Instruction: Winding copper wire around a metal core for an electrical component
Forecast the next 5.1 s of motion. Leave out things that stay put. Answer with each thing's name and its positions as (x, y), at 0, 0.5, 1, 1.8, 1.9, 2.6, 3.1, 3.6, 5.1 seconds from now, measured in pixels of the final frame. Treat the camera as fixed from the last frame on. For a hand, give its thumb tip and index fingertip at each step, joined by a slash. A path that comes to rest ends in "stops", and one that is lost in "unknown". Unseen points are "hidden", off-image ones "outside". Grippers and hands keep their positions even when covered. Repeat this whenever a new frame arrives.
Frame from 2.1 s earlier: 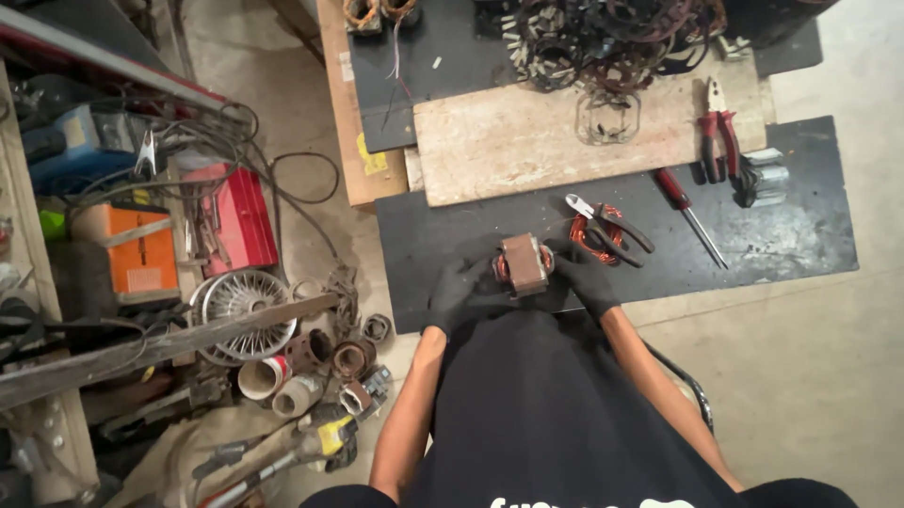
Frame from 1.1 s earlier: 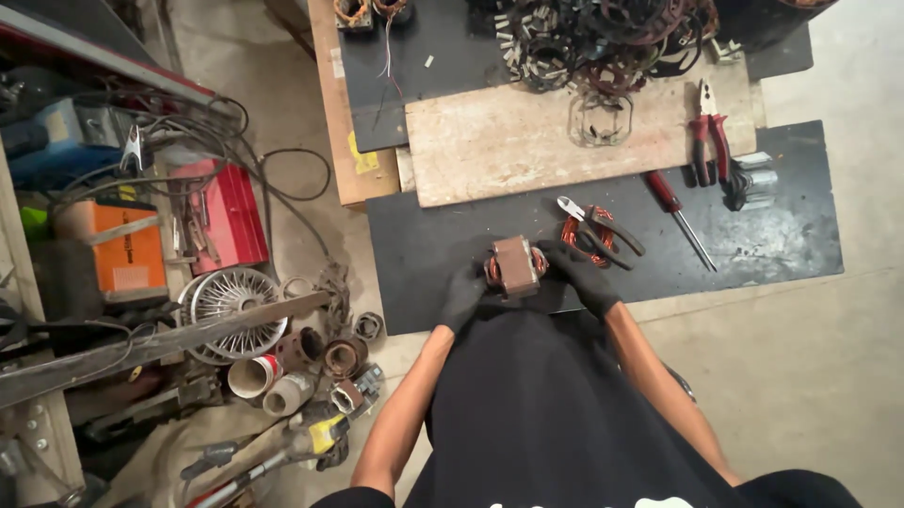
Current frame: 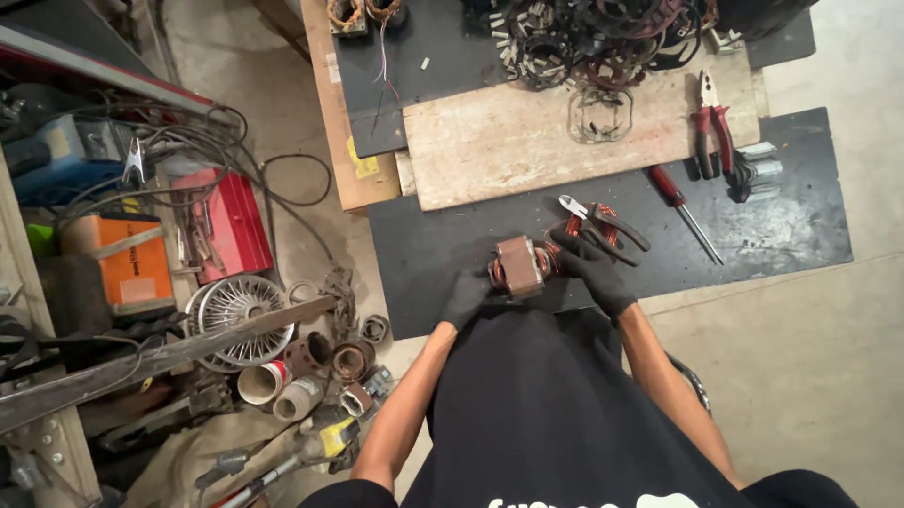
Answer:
left hand: (498, 276)/(498, 272) (498, 271)/(508, 249) (515, 261)/(518, 259) (501, 273)/(499, 268) (494, 273)/(491, 274) (499, 248)/(500, 260) (512, 238)/(507, 262) (505, 256)/(507, 254) (500, 267)/(495, 263)
right hand: (556, 252)/(556, 234) (536, 279)/(548, 236) (542, 265)/(549, 233) (561, 262)/(546, 247) (560, 261)/(545, 248) (559, 264)/(540, 236) (542, 269)/(545, 240) (553, 271)/(551, 242) (546, 276)/(553, 243)

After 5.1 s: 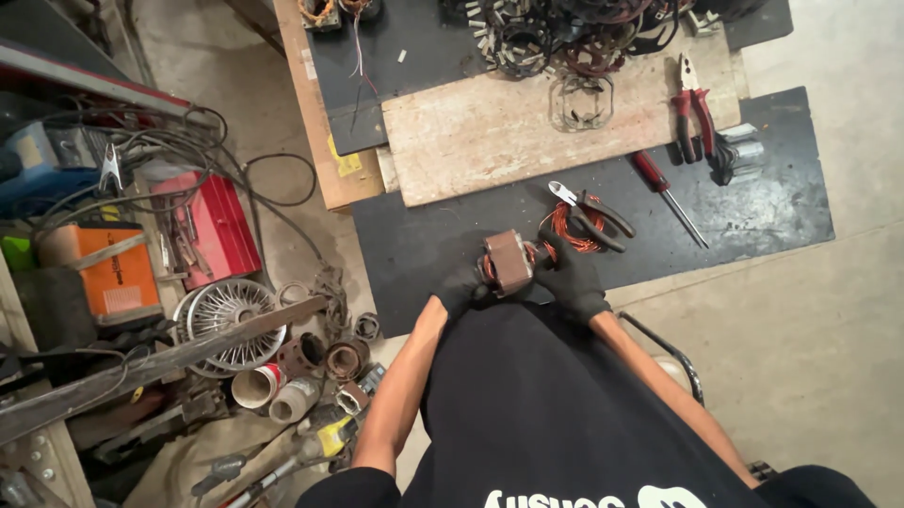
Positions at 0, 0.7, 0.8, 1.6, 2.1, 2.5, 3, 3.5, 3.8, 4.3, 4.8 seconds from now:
left hand: (488, 263)/(483, 259) (455, 276)/(454, 276) (457, 276)/(456, 277) (501, 246)/(499, 255) (487, 268)/(500, 288) (508, 264)/(505, 287) (505, 262)/(499, 285) (493, 253)/(498, 270) (502, 262)/(505, 267) (496, 271)/(508, 249) (499, 275)/(504, 252)
right hand: (534, 270)/(540, 236) (534, 269)/(535, 231) (537, 267)/(537, 232) (536, 260)/(542, 236) (536, 267)/(546, 244) (545, 255)/(551, 238) (549, 242)/(555, 228) (573, 267)/(579, 264) (540, 275)/(541, 274) (541, 263)/(546, 267) (547, 265)/(550, 273)

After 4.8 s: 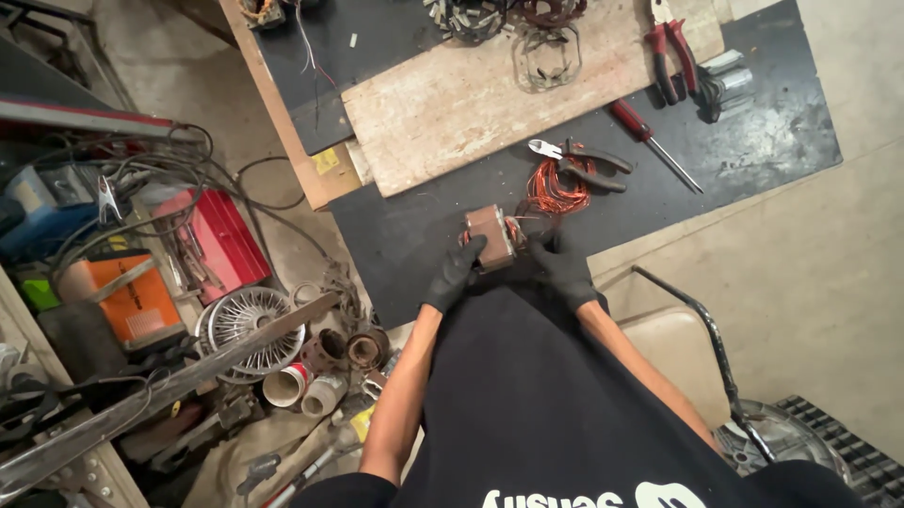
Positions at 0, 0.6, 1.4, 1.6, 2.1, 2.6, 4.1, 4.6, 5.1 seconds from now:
left hand: (487, 251)/(487, 227) (490, 260)/(489, 231) (480, 251)/(467, 234) (481, 245)/(475, 251) (484, 236)/(475, 240) (457, 258)/(457, 257) (457, 240)/(459, 242) (458, 234)/(464, 232) (458, 228)/(460, 225)
right hand: (529, 235)/(535, 242) (535, 238)/(541, 242) (540, 221)/(549, 222) (544, 215)/(546, 218) (546, 214)/(546, 221) (528, 211)/(534, 214) (516, 208)/(529, 221) (516, 218)/(526, 218) (497, 214)/(509, 212)

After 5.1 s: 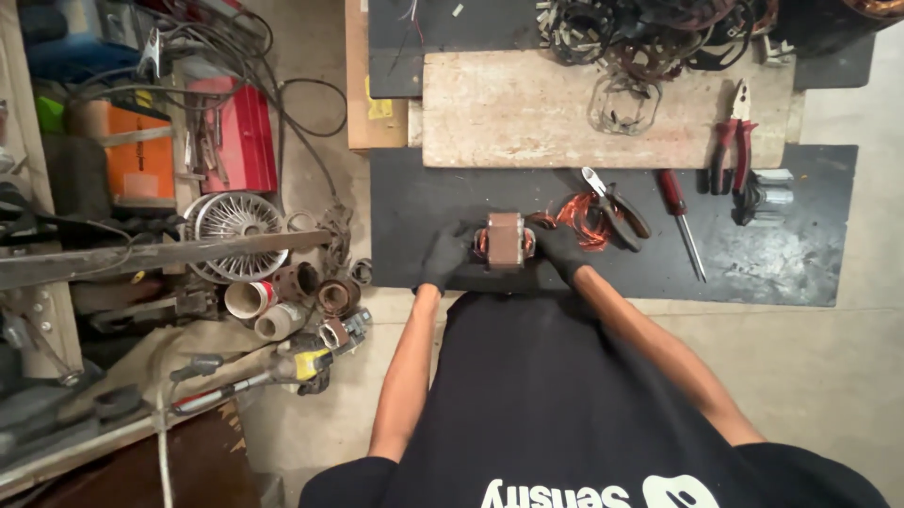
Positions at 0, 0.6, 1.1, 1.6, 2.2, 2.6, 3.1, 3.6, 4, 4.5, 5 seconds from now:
dark-handled diagonal cutters: (612, 205) (612, 205) (612, 205) (612, 205) (612, 205) (612, 205) (612, 205) (612, 205) (617, 205) (640, 199) (495, 318)
left hand: (468, 221)/(470, 219) (484, 227)/(484, 219) (470, 219)/(476, 225) (472, 235)/(463, 247) (489, 258)/(486, 261) (482, 257)/(480, 259) (483, 260)/(481, 256) (485, 263)/(483, 260) (485, 258)/(487, 252) (485, 259)/(484, 244) (477, 258)/(478, 262)
right hand: (509, 223)/(520, 225) (514, 222)/(523, 222) (530, 220)/(538, 222) (527, 225)/(532, 236) (528, 251)/(533, 243) (531, 247)/(535, 248) (528, 251)/(533, 244) (635, 236)/(634, 227) (642, 206)/(650, 190) (628, 208)/(649, 203) (482, 338)/(493, 330)

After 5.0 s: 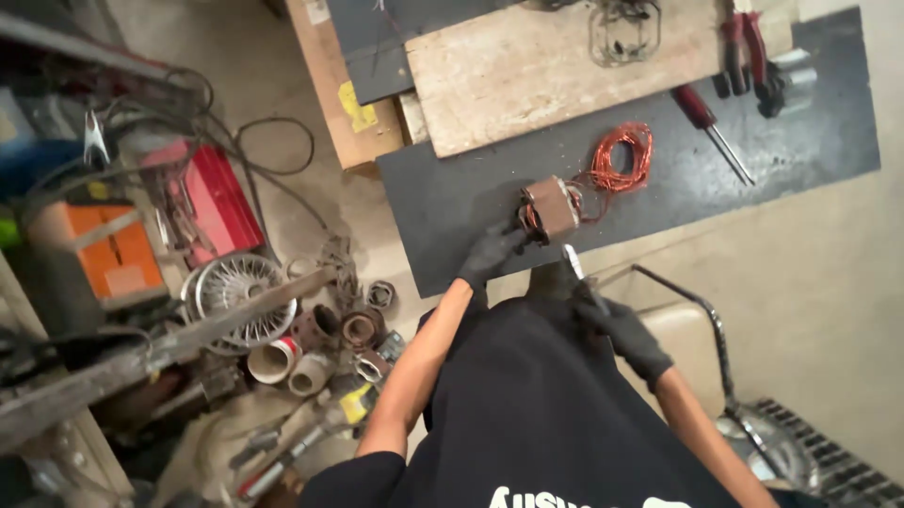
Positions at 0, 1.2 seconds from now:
dark-handled diagonal cutters: (585, 284) (522, 271)
left hand: (531, 232)/(531, 237) (521, 252)/(531, 228)
right hand: (579, 308)/(580, 297) (508, 278)/(509, 272)

